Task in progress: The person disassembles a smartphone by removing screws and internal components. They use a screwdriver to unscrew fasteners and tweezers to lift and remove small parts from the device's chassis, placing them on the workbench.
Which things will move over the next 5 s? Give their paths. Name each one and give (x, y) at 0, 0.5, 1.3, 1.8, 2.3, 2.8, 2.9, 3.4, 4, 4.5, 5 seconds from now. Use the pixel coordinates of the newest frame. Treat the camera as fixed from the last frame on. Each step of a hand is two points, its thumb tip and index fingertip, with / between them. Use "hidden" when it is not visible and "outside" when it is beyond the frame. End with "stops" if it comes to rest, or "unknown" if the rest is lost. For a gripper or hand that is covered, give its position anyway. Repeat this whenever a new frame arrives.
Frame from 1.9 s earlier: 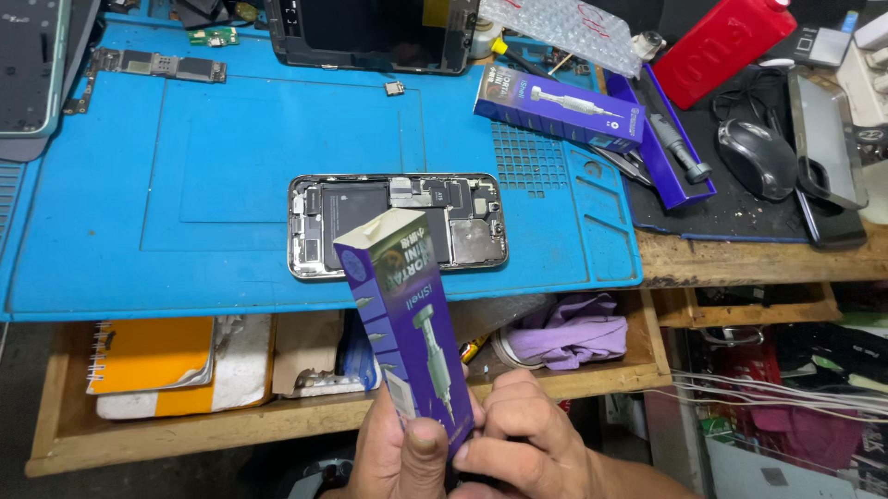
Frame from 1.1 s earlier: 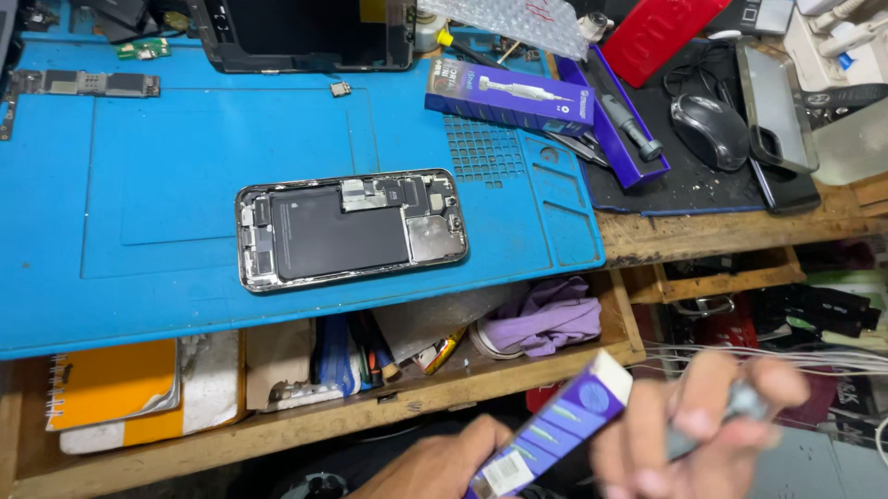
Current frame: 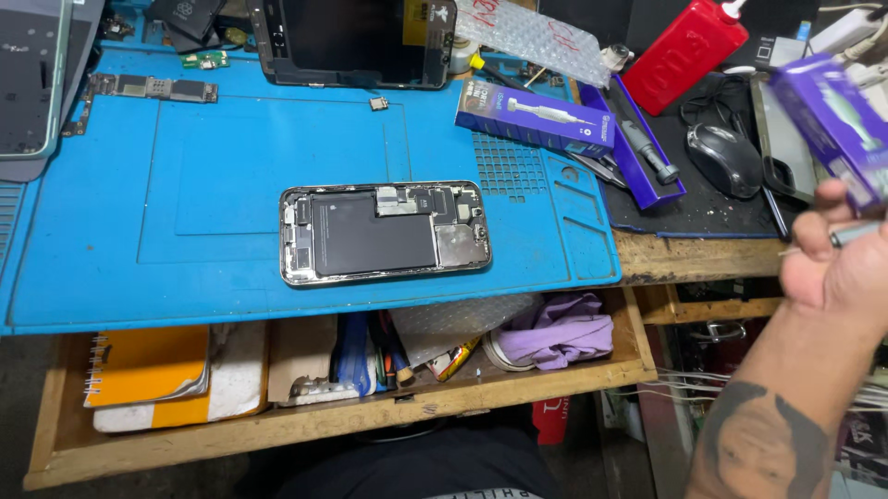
purple screwdriver box: (841, 128) (725, 103) stops
grey precision screwdriver: (857, 233) (827, 209) (458, 47) (516, 71) (499, 108) (437, 147) (434, 149) (430, 149) (426, 150) (418, 127) (456, 128)
left hand: outside/(426, 474) (362, 305)/(306, 172) (358, 288)/(313, 196) (361, 293)/(333, 183) (360, 294)/(318, 195) (361, 296)/(320, 200) (361, 296)/(323, 200) (362, 301)/(321, 205) (359, 299)/(319, 206) (371, 230)/(351, 201) (326, 208)/(302, 166)
right hand: outside/(870, 178) (808, 215)/(816, 178) (453, 65)/outside (508, 110)/outside (486, 137)/(532, 32) (432, 170)/(446, 82) (430, 172)/(444, 84) (420, 173)/(433, 89) (421, 176)/(429, 89) (416, 157)/(447, 51) (444, 155)/(465, 51)

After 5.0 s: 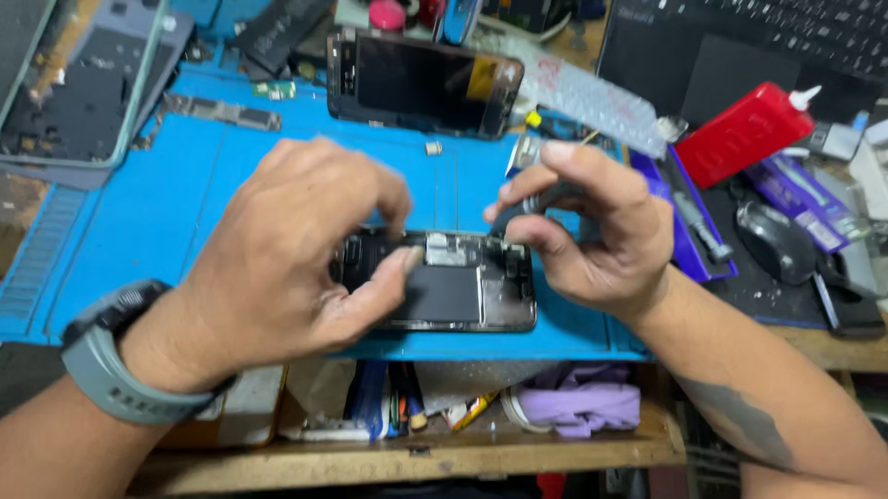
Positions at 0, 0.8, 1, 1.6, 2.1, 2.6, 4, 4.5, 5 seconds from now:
grey precision screwdriver: (534, 204) (496, 209) (496, 212) (488, 221) (487, 204) (480, 204) (481, 205) (481, 210) (486, 200)
left hand: (403, 264)/(388, 225) (416, 342)/(397, 246) (417, 345)/(399, 246) (419, 344)/(396, 249) (418, 347)/(396, 253) (417, 347)/(399, 252) (426, 376)/(444, 249) (425, 379)/(443, 248) (428, 371)/(441, 247)
right hand: (517, 224)/(557, 139) (480, 227)/(504, 154) (478, 235)/(505, 167) (461, 248)/(480, 194) (484, 233)/(485, 158) (488, 229)/(480, 152) (498, 244)/(481, 175) (486, 259)/(478, 187) (489, 237)/(484, 154)

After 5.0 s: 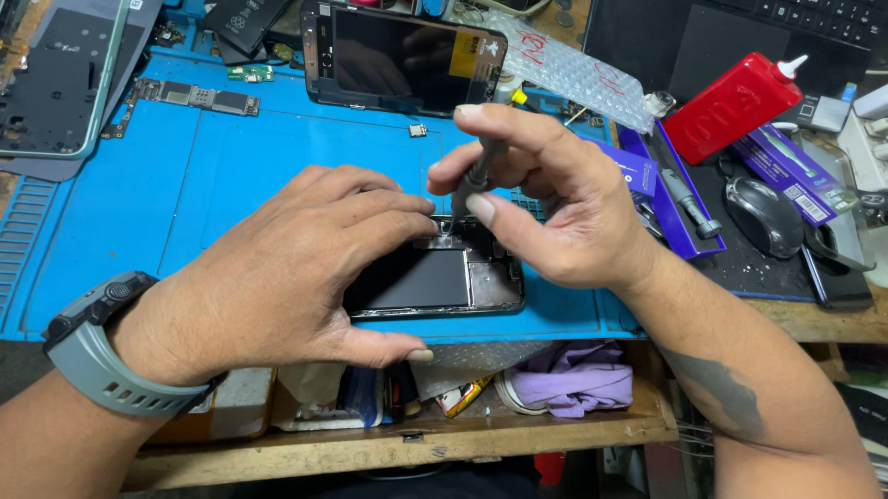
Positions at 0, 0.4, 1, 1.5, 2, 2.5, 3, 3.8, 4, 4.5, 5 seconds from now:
grey precision screwdriver: (475, 180) (474, 185) (477, 166) (484, 194) (493, 195) (488, 197) (482, 203) (470, 229) (472, 221) (478, 211) (477, 213)
left hand: (417, 357)/(429, 230) (412, 358)/(438, 231) (416, 337)/(424, 222) (414, 283)/(409, 241) (396, 254)/(391, 231) (394, 250)/(376, 234) (391, 253)/(369, 241) (386, 255)/(372, 232) stops
right hand: (478, 219)/(471, 132) (468, 219)/(463, 129) (469, 206)/(478, 116) (471, 227)/(496, 119) (473, 223)/(500, 125) (466, 226)/(476, 144) (463, 231)/(471, 152) (457, 261)/(458, 209) (464, 247)/(459, 193) (460, 246)/(473, 174) (456, 250)/(468, 182)

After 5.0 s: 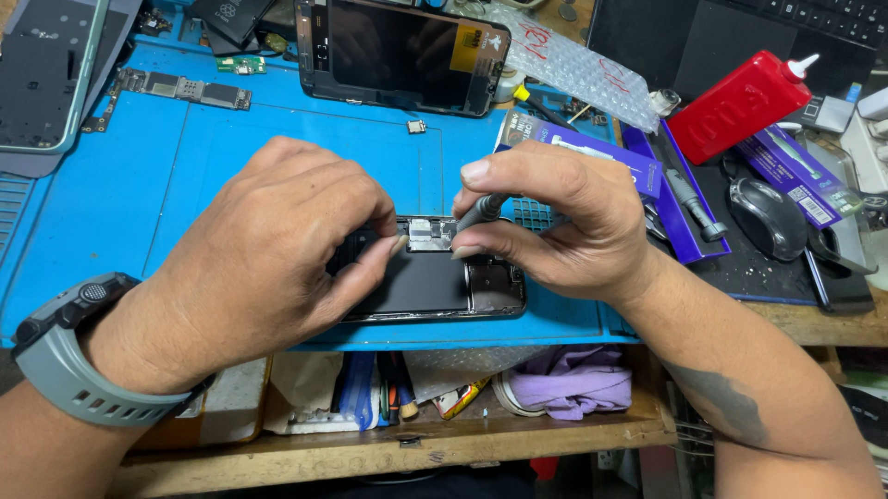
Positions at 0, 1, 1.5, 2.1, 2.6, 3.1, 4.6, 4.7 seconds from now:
grey precision screwdriver: (483, 209) (476, 197) (478, 197) (476, 196) (478, 198) (479, 195) (475, 203) (477, 191)
right hand: (460, 247)/(474, 176) (490, 256)/(475, 149) (474, 243)/(470, 155) (499, 238)/(479, 156) (488, 252)/(481, 175) (483, 229)/(471, 150) (465, 238)/(462, 140) (478, 232)/(469, 136)

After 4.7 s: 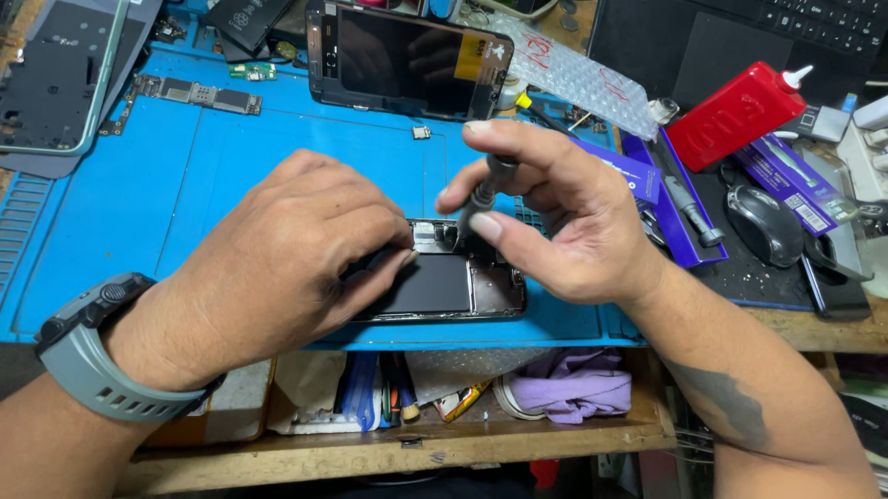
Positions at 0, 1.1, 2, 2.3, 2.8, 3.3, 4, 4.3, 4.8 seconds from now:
grey precision screwdriver: (481, 197) (488, 196) (460, 207) (455, 211) (435, 226) (431, 225) (433, 216) (434, 207) (439, 218)
left hand: (400, 268)/(392, 244) (412, 272)/(402, 250) (377, 203)/(366, 205) (378, 210)/(368, 204) (378, 209)/(365, 202) (372, 206)/(362, 201) (378, 231)/(371, 216) stops
right hand: (482, 237)/(475, 144) (477, 226)/(514, 147) (444, 239)/(459, 154) (442, 241)/(451, 161) (413, 267)/(426, 195) (433, 267)/(431, 185) (428, 258)/(414, 179) (449, 271)/(432, 189) (441, 254)/(427, 190)

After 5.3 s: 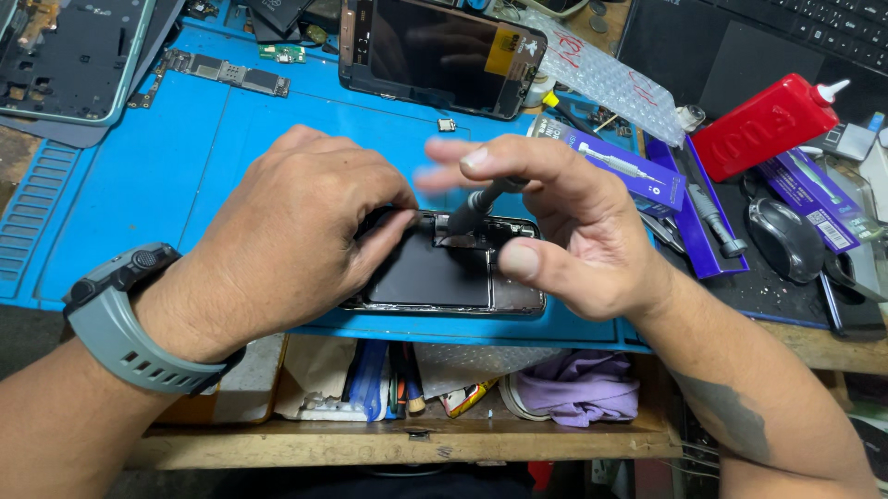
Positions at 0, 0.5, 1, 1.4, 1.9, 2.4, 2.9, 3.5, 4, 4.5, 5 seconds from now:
grey precision screwdriver: (477, 204) (479, 194) (559, 130) (587, 78) (588, 83) (588, 86) (573, 90) (570, 101) (566, 99) (551, 109) (560, 104)
small silver metal component: (445, 125) (445, 125) (445, 125) (445, 125) (453, 137) (460, 149) (467, 159) (471, 161) (474, 159) hidden hidden
left hand: (407, 226)/(397, 216) (409, 227)/(402, 216) (415, 212)/(408, 200) (458, 95)/(448, 80) (448, 147)/(429, 139) (450, 158)/(442, 141) (460, 156)/(450, 148) (460, 154)/(450, 148) (464, 157)/(463, 153) (475, 173)/(462, 155) (463, 161)/(458, 152)
right hand: (494, 257)/(475, 176) (474, 233)/(478, 146) (534, 164)/(601, 52) (554, 89)/(629, 37) (556, 98)/(625, 42) (552, 107)/(624, 19) (544, 108)/(612, 18) (542, 118)/(608, 21) (538, 119)/(603, 24) (527, 126)/(581, 55) (536, 121)/(594, 35)

